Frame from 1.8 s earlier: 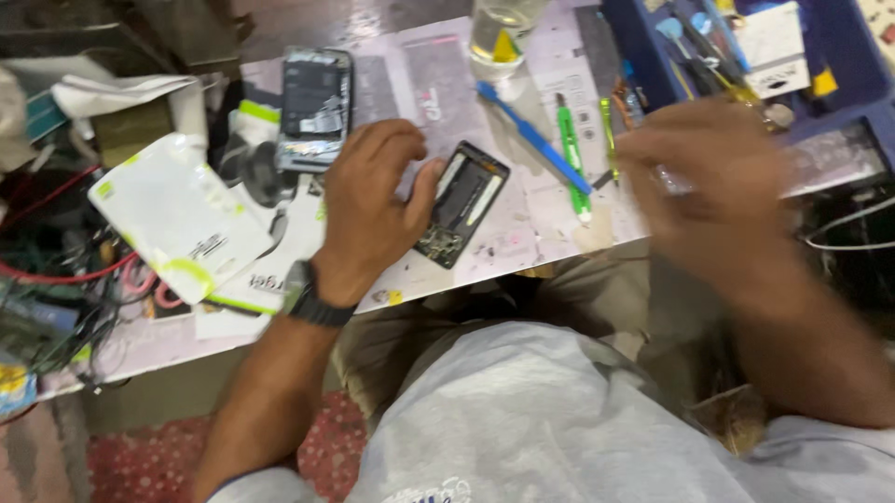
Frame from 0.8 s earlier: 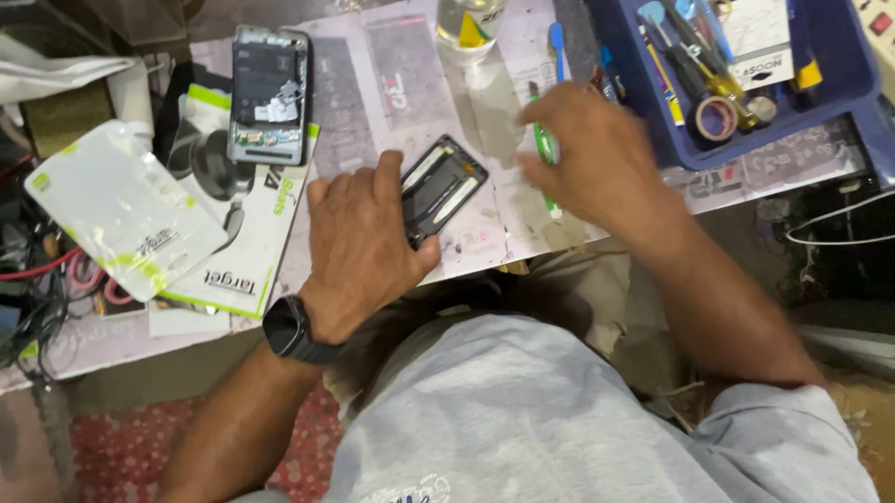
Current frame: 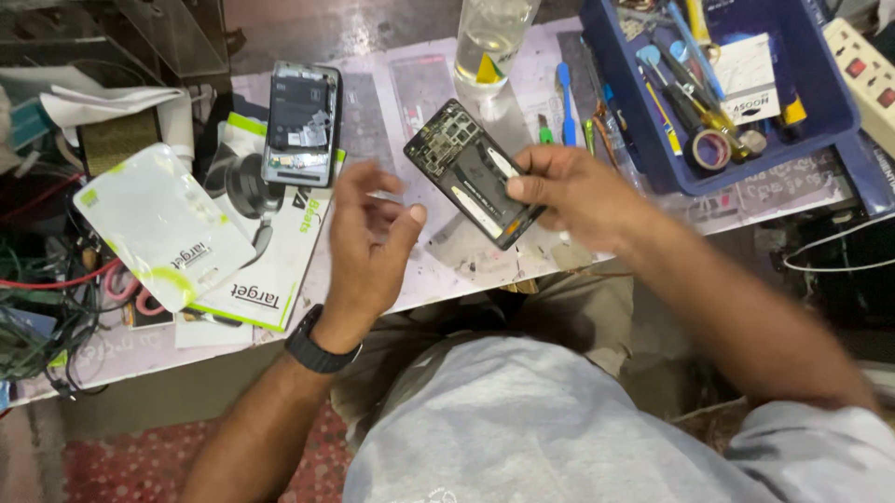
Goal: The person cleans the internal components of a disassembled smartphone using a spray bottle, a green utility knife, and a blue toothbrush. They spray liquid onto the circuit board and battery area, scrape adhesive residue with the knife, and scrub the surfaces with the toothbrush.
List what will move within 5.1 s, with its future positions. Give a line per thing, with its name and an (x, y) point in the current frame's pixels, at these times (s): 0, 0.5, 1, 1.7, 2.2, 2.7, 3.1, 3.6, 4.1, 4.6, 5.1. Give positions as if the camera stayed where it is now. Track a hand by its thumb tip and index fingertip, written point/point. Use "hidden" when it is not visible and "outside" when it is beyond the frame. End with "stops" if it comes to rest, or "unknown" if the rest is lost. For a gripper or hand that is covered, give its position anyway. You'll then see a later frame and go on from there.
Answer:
black phone frame with exposed circuit board: (475, 173) (455, 190) (450, 196) (445, 194) (453, 204) (455, 210) (454, 213) (453, 217) stops
left hand: (422, 214)/(385, 164) (447, 193)/(447, 164) (439, 200)/(441, 171) (433, 196)/(435, 168) (443, 210)/(442, 176) (437, 206)/(437, 181) (438, 203)/(437, 184) (435, 200)/(434, 190) (438, 202)/(435, 190) stops
right hand: (509, 187)/(505, 185) (488, 214)/(480, 215) (509, 204)/(495, 193) (499, 249)/(479, 218) (472, 207)/(466, 187) (463, 206)/(463, 177) (453, 197)/(457, 182) (454, 195)/(454, 182) (458, 199)/(456, 184) (461, 200)/(458, 184) (457, 204)/(459, 190)

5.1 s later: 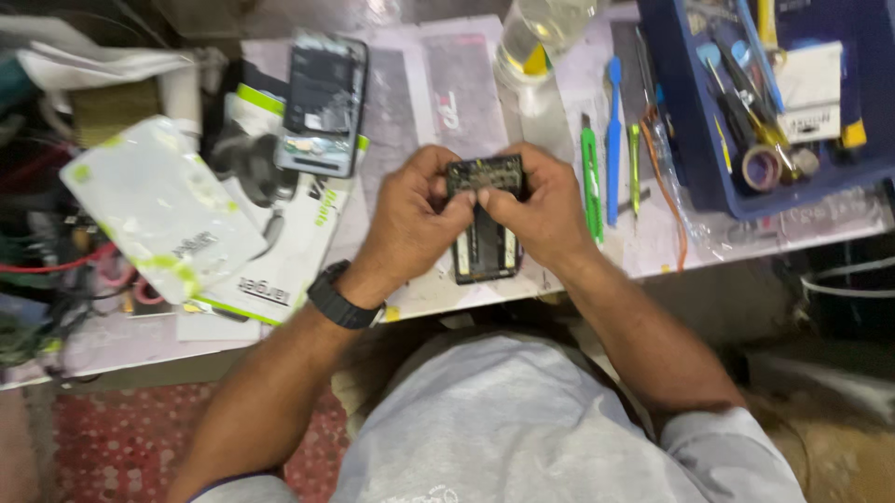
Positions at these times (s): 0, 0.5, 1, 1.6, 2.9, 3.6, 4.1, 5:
black phone frame with exposed circuit board: (485, 219) (486, 216) (485, 217) (482, 219) (478, 214) (474, 206) (460, 193) (461, 206)
blue toothbrush: (614, 141) (614, 141) (614, 141) (614, 141) (614, 141) (614, 138) (593, 129) (589, 162)
left hand: (469, 198)/(465, 183) (471, 190)/(466, 177) (466, 191)/(463, 176) (471, 196)/(466, 178) (466, 187)/(463, 159) (474, 201)/(480, 166) (460, 179)/(478, 150) (474, 202)/(487, 162)
right hand: (486, 196)/(490, 181) (484, 186)/(486, 172) (495, 191)/(490, 173) (487, 196)/(484, 176) (500, 201)/(489, 165) (606, 122)/(621, 113) (591, 146)/(600, 125) (560, 179)/(578, 171)

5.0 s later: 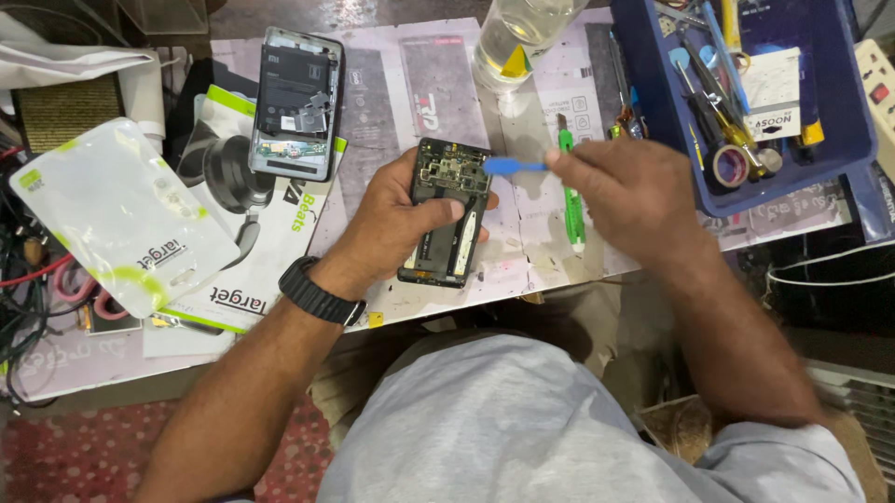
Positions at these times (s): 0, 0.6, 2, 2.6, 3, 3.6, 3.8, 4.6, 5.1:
blue toothbrush: (573, 168) (555, 187) (584, 168) (566, 188) (548, 186) (545, 166) (568, 163) (570, 162) (603, 174)
left hand: (458, 209)/(470, 168) (455, 213)/(470, 170) (460, 222)/(469, 181) (460, 219)/(469, 175) (459, 216)/(470, 173) (461, 222)/(476, 183) (464, 221)/(478, 186) (461, 214)/(472, 178) (465, 231)/(484, 191)
right hand: (544, 185)/(561, 175) (555, 191)/(536, 176) (567, 175)/(557, 170) (565, 194)/(544, 180) (558, 163)/(554, 165) (555, 158)/(551, 151) (574, 161)/(569, 155) (559, 174)/(558, 167) (604, 177)/(609, 166)

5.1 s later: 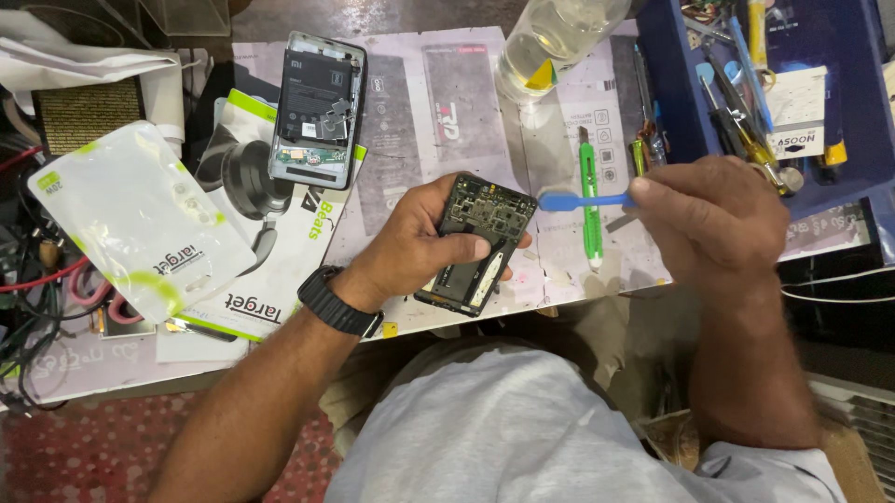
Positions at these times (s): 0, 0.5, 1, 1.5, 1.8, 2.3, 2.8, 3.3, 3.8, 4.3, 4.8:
black phone frame with exposed circuit board: (475, 245) (472, 239) (479, 240) (474, 239) (473, 238) (471, 235) (471, 236) (474, 231) (471, 230) (468, 220) (469, 220)
blue toothbrush: (632, 198) (599, 204) (590, 182) (560, 192) (554, 168) (544, 180) (548, 182) (536, 209) (534, 214) (524, 210) (556, 211)
left hand: (485, 249)/(506, 209) (485, 240)/(502, 209) (486, 241)/(504, 209) (484, 237)/(498, 203) (483, 235)/(499, 191) (482, 234)/(499, 200) (484, 235)/(503, 210) (484, 232)/(502, 204) (480, 226)/(495, 196) (479, 216)/(490, 183) (479, 216)/(491, 181)
right hand: (632, 199)/(640, 190) (605, 205)/(604, 195) (586, 192)/(582, 179) (570, 180)/(563, 177) (554, 165)/(545, 165) (558, 172)/(550, 168) (551, 188)/(542, 186) (543, 204)/(535, 195) (544, 208)/(541, 199) (542, 218)/(535, 200) (569, 214)/(564, 197)

